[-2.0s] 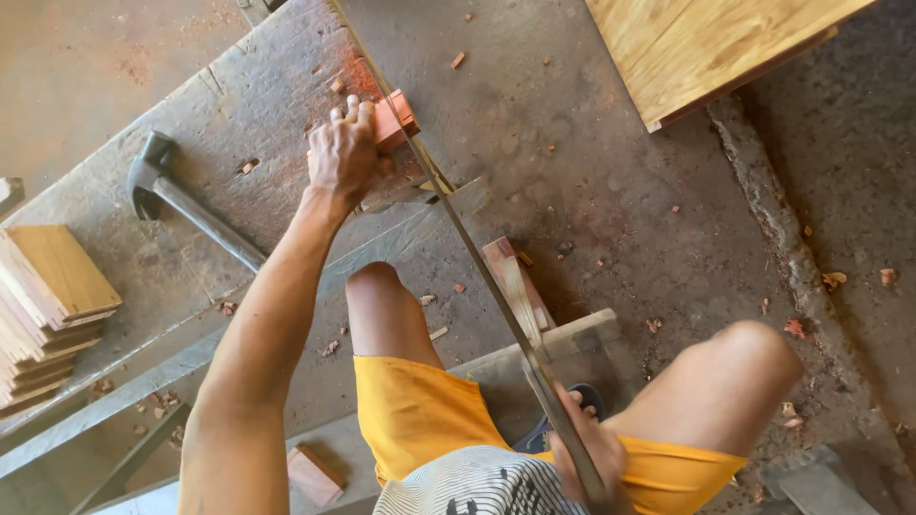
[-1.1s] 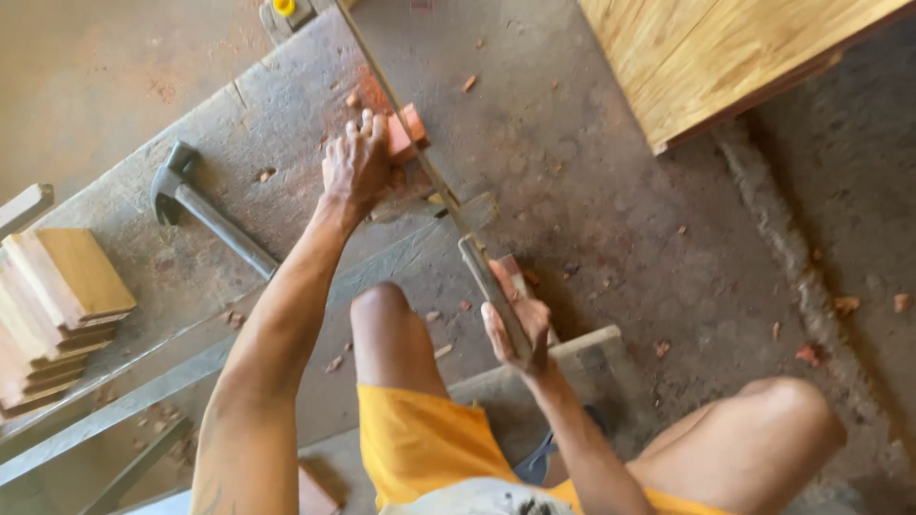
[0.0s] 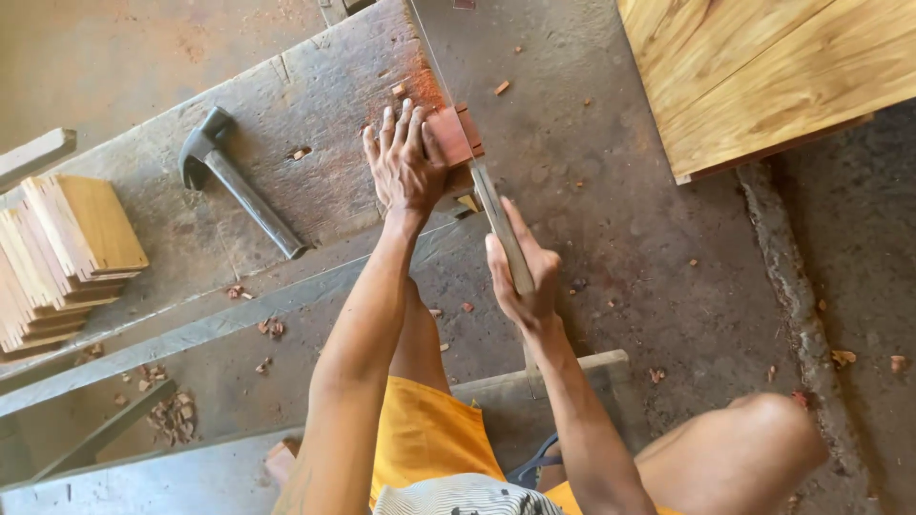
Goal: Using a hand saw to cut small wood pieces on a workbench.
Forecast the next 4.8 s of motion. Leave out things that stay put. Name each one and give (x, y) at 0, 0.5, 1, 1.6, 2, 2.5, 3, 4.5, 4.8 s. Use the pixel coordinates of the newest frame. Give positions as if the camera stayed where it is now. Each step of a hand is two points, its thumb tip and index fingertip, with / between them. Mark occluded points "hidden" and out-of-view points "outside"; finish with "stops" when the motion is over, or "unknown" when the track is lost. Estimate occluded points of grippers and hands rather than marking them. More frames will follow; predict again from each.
hand saw with wooden handle: (458, 122) (484, 181) (541, 304) (497, 228) (598, 230) (571, 412) (557, 264) (520, 241) (520, 245)
small reddish notched wood block: (432, 142) (433, 137) (434, 139) (430, 134) (440, 146) (444, 142) (448, 143) (449, 158) (455, 163)
left hand: (428, 125)/(419, 104) (426, 125)/(417, 103) (425, 124)/(416, 102) (422, 136)/(414, 112) (431, 131)/(423, 108) (440, 128)/(432, 109) (442, 131)/(437, 120) (447, 145)/(440, 124) (450, 156)/(443, 134)
right hand: (504, 258)/(516, 218) (526, 306)/(538, 267) (598, 454)/(605, 424) (554, 375)/(560, 337) (624, 431)/(636, 344) (611, 497)/(629, 454) (621, 426)/(632, 372) (565, 344)/(579, 297) (568, 388)/(582, 334)

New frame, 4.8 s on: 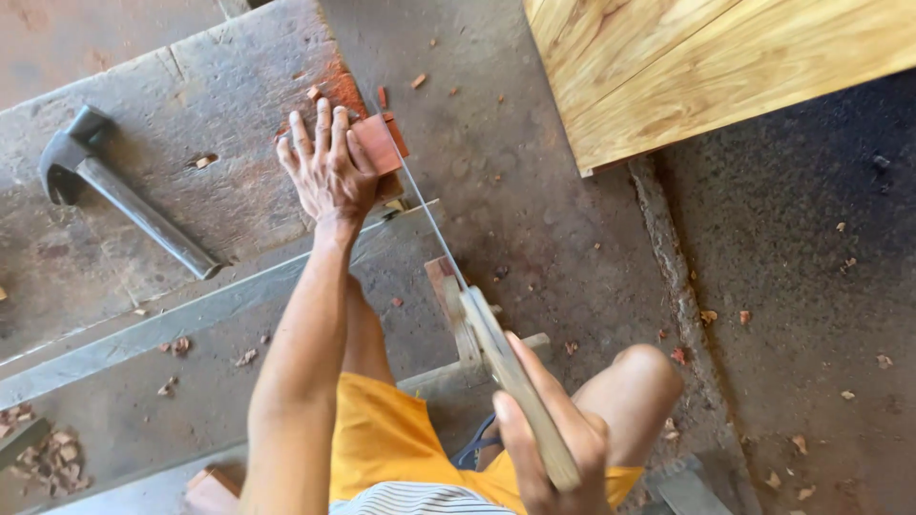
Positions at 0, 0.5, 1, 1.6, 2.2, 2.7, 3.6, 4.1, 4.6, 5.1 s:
hand saw with wooden handle: (449, 257) (449, 272) (450, 237) (449, 254) (421, 206) (381, 85) (567, 395) (568, 387) (550, 355) (564, 368)
small reddish notched wood block: (358, 150) (362, 171) (369, 150) (369, 154) (366, 156) (367, 156) (384, 189) (424, 358) (480, 422) (475, 440)
left hand: (352, 143)/(341, 117) (358, 155)/(347, 127) (364, 142)/(355, 119) (361, 141)/(351, 117) (361, 138)/(351, 115) (376, 146)/(364, 122) (411, 198)/(370, 163) (414, 352)/(435, 303) (485, 417)/(483, 381) (466, 430)/(479, 365)
right hand: (509, 401)/(518, 345) (515, 352)/(521, 299) (503, 373)/(512, 321) (499, 385)/(512, 335) (453, 314)/(472, 259) (379, 133)/(398, 86) (579, 500)/(599, 458) (585, 475)/(599, 436) (521, 405)/(534, 379) (564, 400)/(563, 376)

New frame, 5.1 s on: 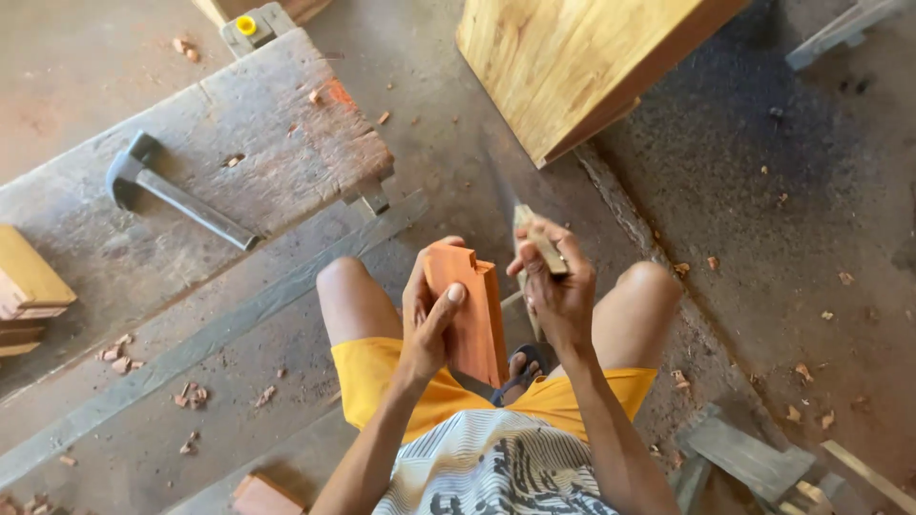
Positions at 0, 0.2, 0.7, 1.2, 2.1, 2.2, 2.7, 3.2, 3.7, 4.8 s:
hand saw with wooden handle: (524, 217) (541, 238) (518, 284) (518, 320) (504, 312) (505, 314) (502, 313) (503, 309) (508, 312) (513, 319)
small reddish notched wood block: (468, 310) (460, 316) (448, 315) (447, 279) (436, 251) (440, 252) (438, 247) (417, 228) (414, 230) (440, 255)
left hand: (457, 287)/(456, 249) (448, 294)/(454, 239) (421, 297)/(452, 235) (422, 268)/(429, 231) (454, 227)/(408, 206) (455, 225)/(410, 205) (458, 227)/(404, 195) (456, 244)/(382, 168) (478, 262)/(390, 174) (471, 258)/(422, 171)
right hand: (531, 242)/(526, 231) (538, 267)/(551, 233) (533, 313)/(530, 293) (523, 323)/(519, 305) (519, 324)/(514, 309) (519, 324)/(514, 309) (516, 326)/(511, 310) (519, 325)/(514, 308) (524, 325)/(518, 308) (525, 331)/(521, 315)

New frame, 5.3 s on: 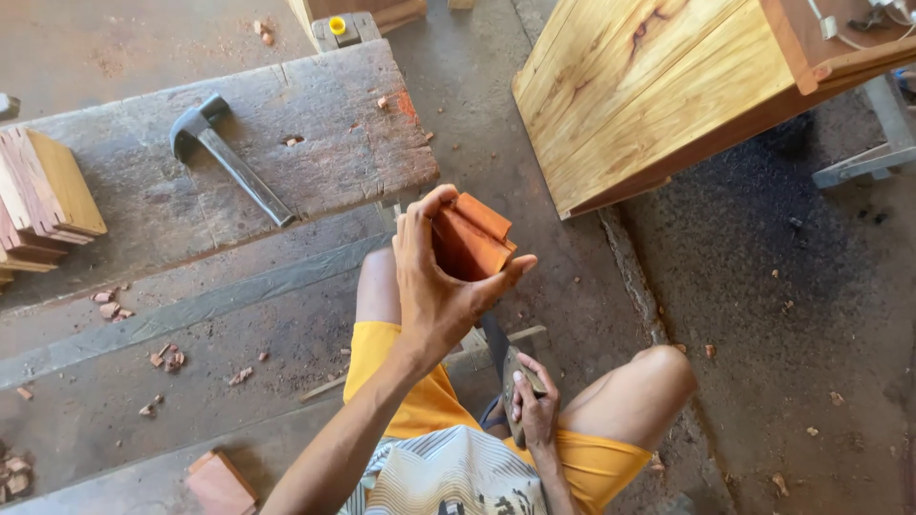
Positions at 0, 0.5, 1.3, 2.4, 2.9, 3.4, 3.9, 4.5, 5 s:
hand saw with wooden handle: (507, 355) (505, 357) (503, 347) (560, 201) (602, 225) (601, 271) (590, 288) (601, 208) (491, 186)
small reddish notched wood block: (469, 240) (443, 247) (395, 160) (379, 151) (356, 157) (383, 156) (369, 147) (376, 149) (362, 124)
left hand: (529, 262)/(452, 191) (452, 208)/(420, 177) (398, 181)/(359, 147) (395, 121)/(385, 120) (376, 156)/(370, 149) (392, 128)/(384, 129) (381, 121)/(379, 121) (392, 116)/(385, 118) (387, 98)/(376, 100)
right hand: (517, 376)/(517, 358) (518, 377)/(515, 360) (516, 379)/(515, 362) (587, 323)/(603, 276) (657, 328)/(663, 286) (644, 374)/(652, 344) (629, 346)/(627, 323) (641, 284)/(636, 258) (528, 276)/(532, 247)

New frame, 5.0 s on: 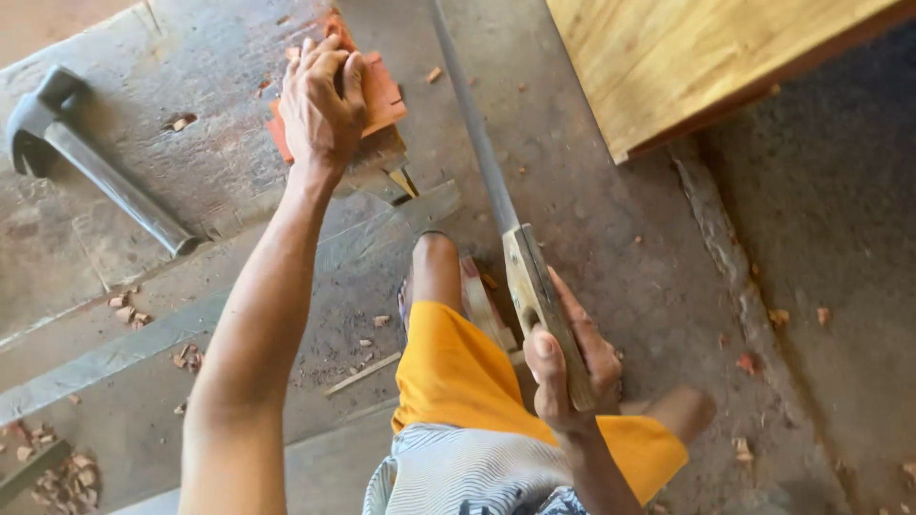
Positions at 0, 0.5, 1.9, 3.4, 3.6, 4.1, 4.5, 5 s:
hand saw with wooden handle: (498, 200) (491, 221) (489, 228) (501, 263) (500, 270) (471, 220) (500, 228) (490, 241)
small reddish notched wood block: (341, 107) (359, 120) (359, 132) hidden (360, 133) (361, 139) (359, 139) (357, 127)
left hand: (362, 66)/(352, 69) (371, 66)/(360, 57) (378, 81)/(363, 83) unknown
right hand: (554, 333)/(563, 276) (548, 367)/(562, 308) (544, 337)/(549, 281) (571, 391)/(576, 337) (587, 411)/(588, 357) (526, 328)/(532, 277) (572, 384)/(578, 313) (554, 359)/(558, 306)

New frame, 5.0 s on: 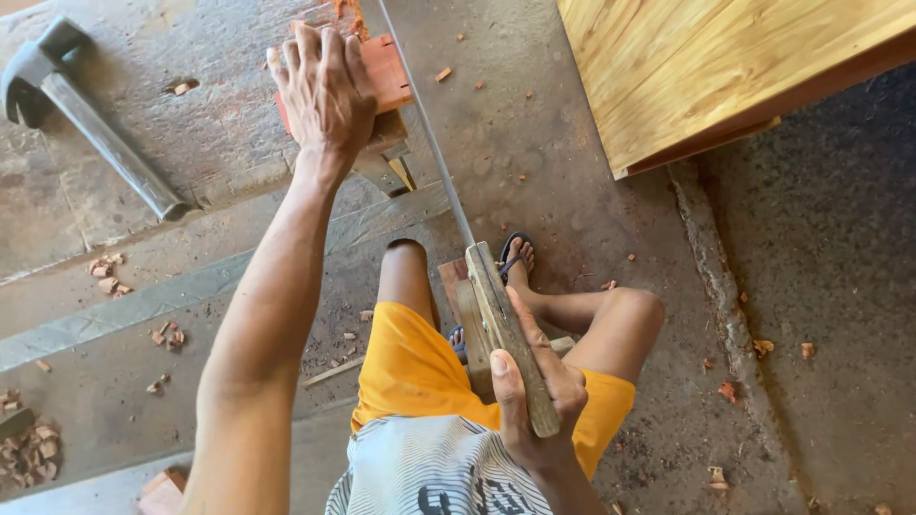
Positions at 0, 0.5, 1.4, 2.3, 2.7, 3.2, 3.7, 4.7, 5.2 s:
hand saw with wooden handle: (459, 215) (456, 243) (465, 293) (429, 175) (466, 292) (435, 197) (406, 114) (449, 236) (465, 300)
left hand: (345, 45)/(335, 42) (339, 48)/(331, 45) (341, 47)/(331, 44) (341, 51)/(331, 49) (339, 49)/(326, 27) (339, 52)/(327, 45) (334, 47)/(324, 45) (333, 43)/(320, 25) (340, 49)/(327, 32)
right hand: (509, 351)/(523, 296) (507, 396)/(521, 340) (515, 451)/(525, 400) (460, 299)/(475, 246) (516, 443)/(527, 391) (470, 322)/(483, 275) (442, 237)/(455, 187) (460, 316)/(475, 263) (502, 429)/(518, 379)

